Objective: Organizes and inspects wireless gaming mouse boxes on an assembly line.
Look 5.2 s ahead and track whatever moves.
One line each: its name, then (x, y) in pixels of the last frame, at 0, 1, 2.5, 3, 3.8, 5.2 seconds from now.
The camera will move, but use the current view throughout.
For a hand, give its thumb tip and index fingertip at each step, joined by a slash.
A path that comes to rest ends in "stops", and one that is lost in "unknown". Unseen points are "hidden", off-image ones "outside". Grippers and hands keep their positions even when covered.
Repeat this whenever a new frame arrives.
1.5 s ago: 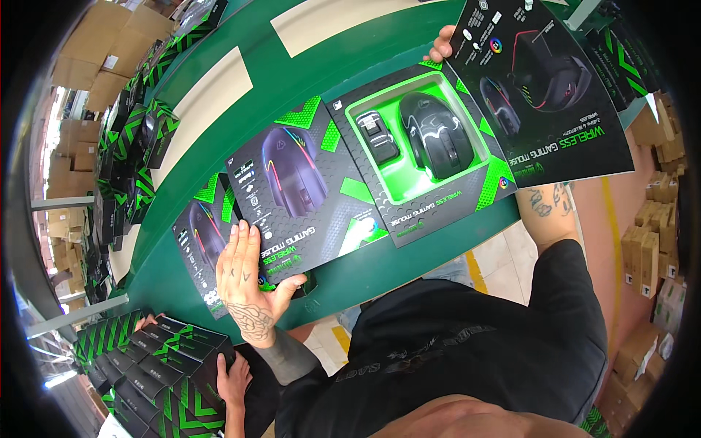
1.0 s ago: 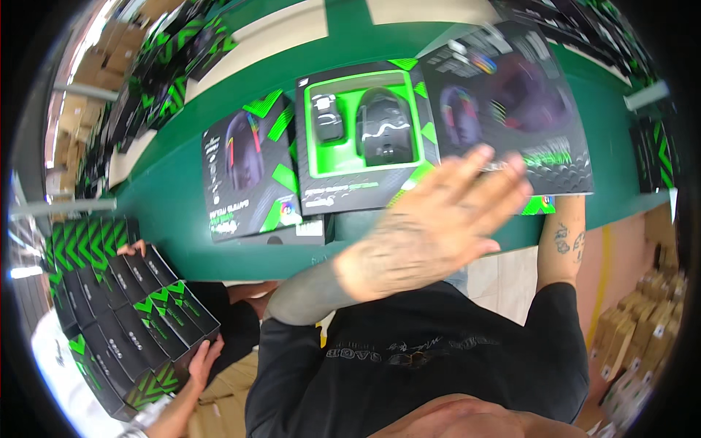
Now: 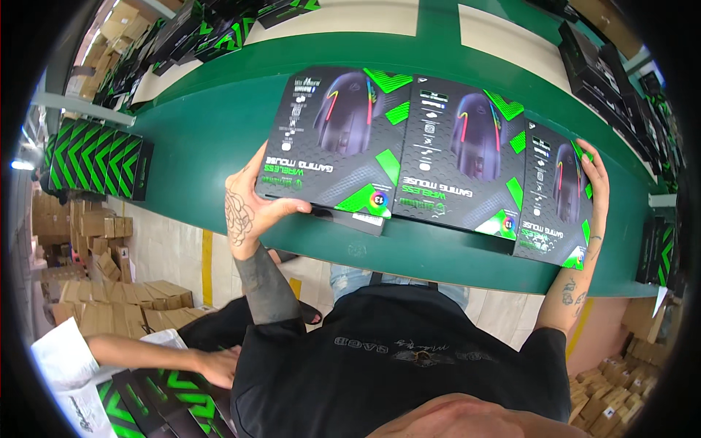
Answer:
black and green gaming mouse box: (337, 139) (298, 143) (155, 187) (165, 176) (155, 195) (155, 195)
black and green gaming mouse box: (555, 194) (567, 190) (567, 200) (567, 200) outside outside
black and green gaming mouse box: (353, 222) (353, 222) (353, 222) (353, 222) (353, 222) (285, 177)
black and green gaming mouse box: hidden hidden hidden hidden (455, 239) (418, 227)
black and green gaming mouse box: hidden hidden hidden hidden (594, 266) (522, 189)
left hand: (315, 206)/(276, 136) (419, 214)/(334, 150) (194, 188)/(171, 174) (190, 184)/(178, 170) (256, 87)/(198, 38) (237, 216)/(237, 196)
right hand: (585, 157)/(576, 143) (590, 156)/(579, 138) (349, 189)/(332, 145) (607, 208)/(614, 180) (456, 113)/(492, 30) (543, 259)/(574, 218)

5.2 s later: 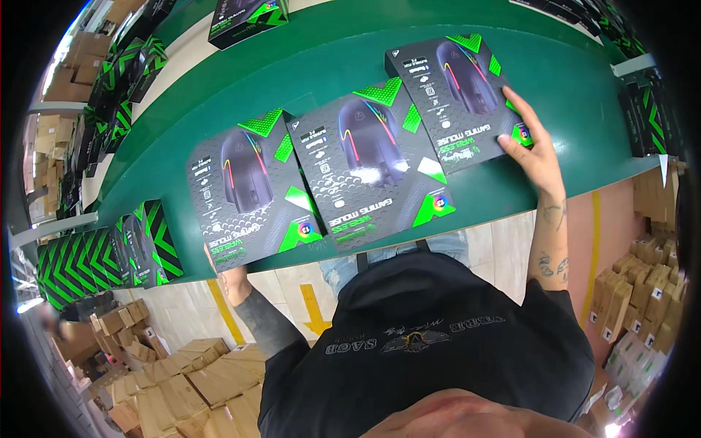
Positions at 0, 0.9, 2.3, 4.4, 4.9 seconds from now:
black and green gaming mouse box: (252, 188) (251, 160) (251, 160) (332, 121) (258, 160)
black and green gaming mouse box: (370, 162) (359, 156) (374, 151) hidden (354, 155)
black and green gaming mouse box: (455, 99) (456, 113) (483, 44) (545, 91) (514, 101)
left hand: (223, 236)/(216, 220) (339, 237)/(305, 170) (485, 241)/(508, 220) (469, 206)/(475, 162) (224, 197)/(174, 191)
right hand: (498, 140)/(508, 93) (549, 60)/(523, 39) (538, 59)/(507, 42) (530, 81)/(520, 49) (545, 66)/(525, 50)

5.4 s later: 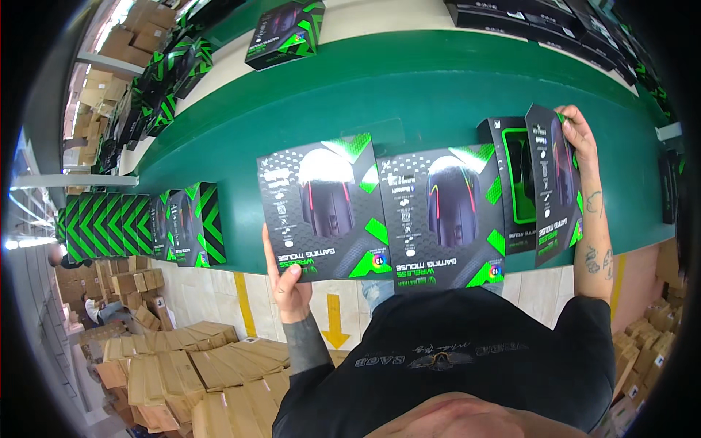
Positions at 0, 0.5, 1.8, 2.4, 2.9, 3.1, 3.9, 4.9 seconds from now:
black and green gaming mouse box: (324, 208) (168, 108) (171, 200) (202, 220) (201, 222) (199, 223) hidden (194, 223)
black and green gaming mouse box: (444, 214) (321, 69) hidden hidden hidden hidden hidden hidden
black and green gaming mouse box: (528, 184) (483, 11) hidden hidden hidden hidden hidden hidden
black and green gaming mouse box: hidden hidden (580, 12) (580, 12) (580, 12) (580, 12) (580, 12) (564, 31)
black and green gaming mouse box: hidden hidden hidden (455, 13) (455, 13) (455, 13) (455, 13) (425, 32)
black and green gaming mouse box: hidden hidden hidden (531, 28) (531, 28) (531, 28) (531, 28) (501, 40)
black and green gaming mouse box: hidden hidden hidden hidden (591, 53) (591, 53) (591, 53) (569, 63)
left hand: (296, 267)/(271, 222) (160, 177)/(139, 142) (156, 218)/(145, 199) (172, 247)/(156, 238) (196, 229)/(170, 221) (205, 228)/(186, 218) (204, 173)/(189, 168) outside
right hand: (564, 125)/(561, 119) outside (377, 140)/(360, 111) (373, 142)/(365, 127) (362, 170)/(349, 156) (410, 331)/(375, 329) (539, 280)/(496, 165) (595, 35)/(585, 43)

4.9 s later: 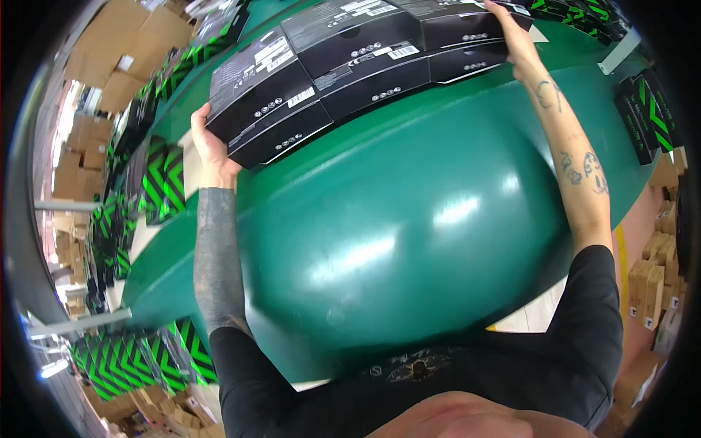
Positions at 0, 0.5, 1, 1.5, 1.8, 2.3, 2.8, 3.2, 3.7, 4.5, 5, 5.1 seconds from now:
black and green gaming mouse box: (257, 85) (243, 283) (232, 253) (258, 309) (231, 284) (233, 320) (233, 320) (233, 320) (233, 320) (248, 298) (292, 249) (292, 249)
black and green gaming mouse box: (350, 38) (327, 245) (329, 193) (375, 265) (332, 256) (330, 252) (337, 263) (335, 276) (365, 245) (364, 258) stops
black and green gaming mouse box: (460, 16) (479, 164) (447, 108) (501, 169) (456, 174) (442, 191) (455, 203) (463, 193) (488, 175) (521, 150) (543, 139) (543, 143)
black and green gaming mouse box: (283, 137) (277, 340) stops
black and green gaming mouse box: (375, 88) (360, 323) stops
black and green gaming mouse box: (469, 62) (444, 306) stops
left hand: (208, 103)/(233, 96) (219, 314)/(223, 290) (219, 272)/(220, 248) (267, 354)/(245, 339) (241, 334)/(224, 320) (344, 326)/(280, 288) (344, 349)/(282, 309) (433, 355)/(395, 367) (496, 338)/(515, 311) (276, 364)/(230, 332) (455, 332)/(448, 300) (451, 333)/(445, 304)
right hand: (490, 6)/(486, 20) (538, 191)/(526, 148) (477, 130)/(475, 111) (561, 204)/(550, 174) (529, 217)/(524, 173) (461, 105)/(442, 96) (560, 135)/(543, 116) (549, 130)/(530, 114) (525, 89)/(499, 81) (512, 88)/(490, 79) (522, 84)/(501, 74) (521, 85)/(498, 78)

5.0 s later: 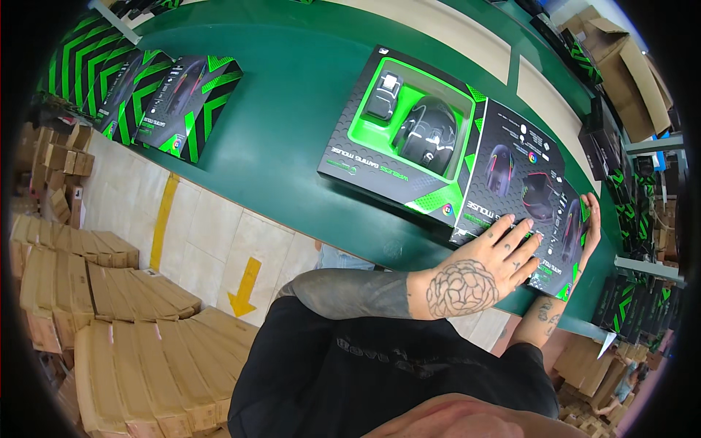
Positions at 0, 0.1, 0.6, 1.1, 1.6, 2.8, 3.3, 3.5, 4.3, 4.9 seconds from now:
black and green gaming mouse box: (405, 131) (405, 131) (399, 125) (360, 150) (94, 65) (76, 108) (76, 108) (76, 108) (76, 108) hidden
black and green gaming mouse box: (495, 191) (495, 191) (495, 191) (484, 217) (314, 2) (244, 25) (183, 99) (187, 91) (210, 81) (180, 81)
black and green gaming mouse box: (567, 243) (566, 245) (553, 234) (549, 258) (542, 78) (333, 83) (129, 8) (106, 65) stops
left hand: (510, 286)/(536, 256) (508, 285)/(535, 257) (311, 129)/(259, 75) (302, 196)/(298, 124) (46, 116)/(56, 91) (235, 65)/(226, 28) (185, 165)/(155, 150) (192, 139)/(163, 141) (122, 130)/(122, 127) (123, 157)/(109, 139)
right hand: (597, 207)/(589, 194) (596, 207)/(587, 193) (577, 236)/(589, 215) (567, 277)/(583, 249) (583, 96)/(572, 65) (407, 47)/(417, 18) outside (141, 29)/outside (228, 11)/(255, 23) (303, 34)/(325, 12)

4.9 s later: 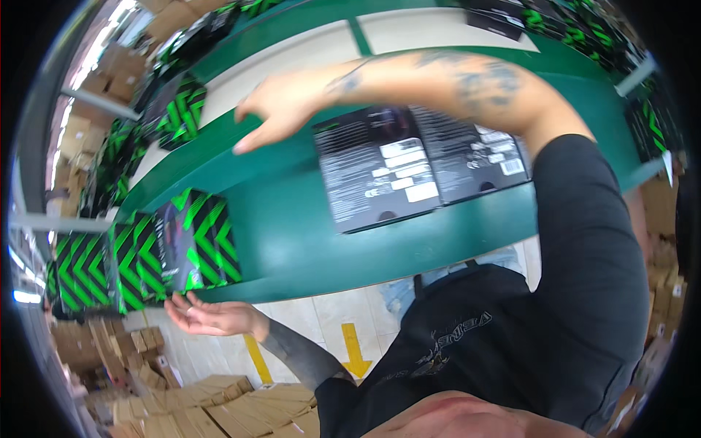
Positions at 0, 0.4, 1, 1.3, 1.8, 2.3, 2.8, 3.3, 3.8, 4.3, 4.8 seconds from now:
black and green gaming mouse box: (376, 166) (369, 168) (326, 178) (340, 176) (348, 168) (353, 171) (353, 171) (354, 179) (355, 176) (341, 192) (352, 181)
black and green gaming mouse box: (476, 153) (470, 147) (450, 157) (440, 164) (436, 167) (460, 157) (443, 160) (450, 162) stops
black and green gaming mouse box: hidden (543, 138) (531, 135) (527, 145) (520, 151) (515, 152) hidden hidden hidden hidden (525, 144)
left hand: (187, 312)/(168, 304) (327, 175)/(308, 159) (323, 233)/(303, 214) (397, 250)/(370, 208) (435, 235)/(396, 194) (532, 222)/(513, 194) (543, 247)/(554, 215) (343, 226)/(301, 218) (516, 226)/(516, 181) (427, 216)/(439, 203) (511, 219)/(517, 227)
right hand: (245, 151)/(248, 115) (550, 126)/(552, 117) (566, 151)/(550, 123) (540, 149)/(543, 109) (571, 92)/(549, 81) (566, 95)/(542, 84) (525, 86)/(505, 82) (538, 108)/(521, 100) (507, 94)/(491, 84) (491, 87)/(477, 72) (523, 110)/(522, 87)

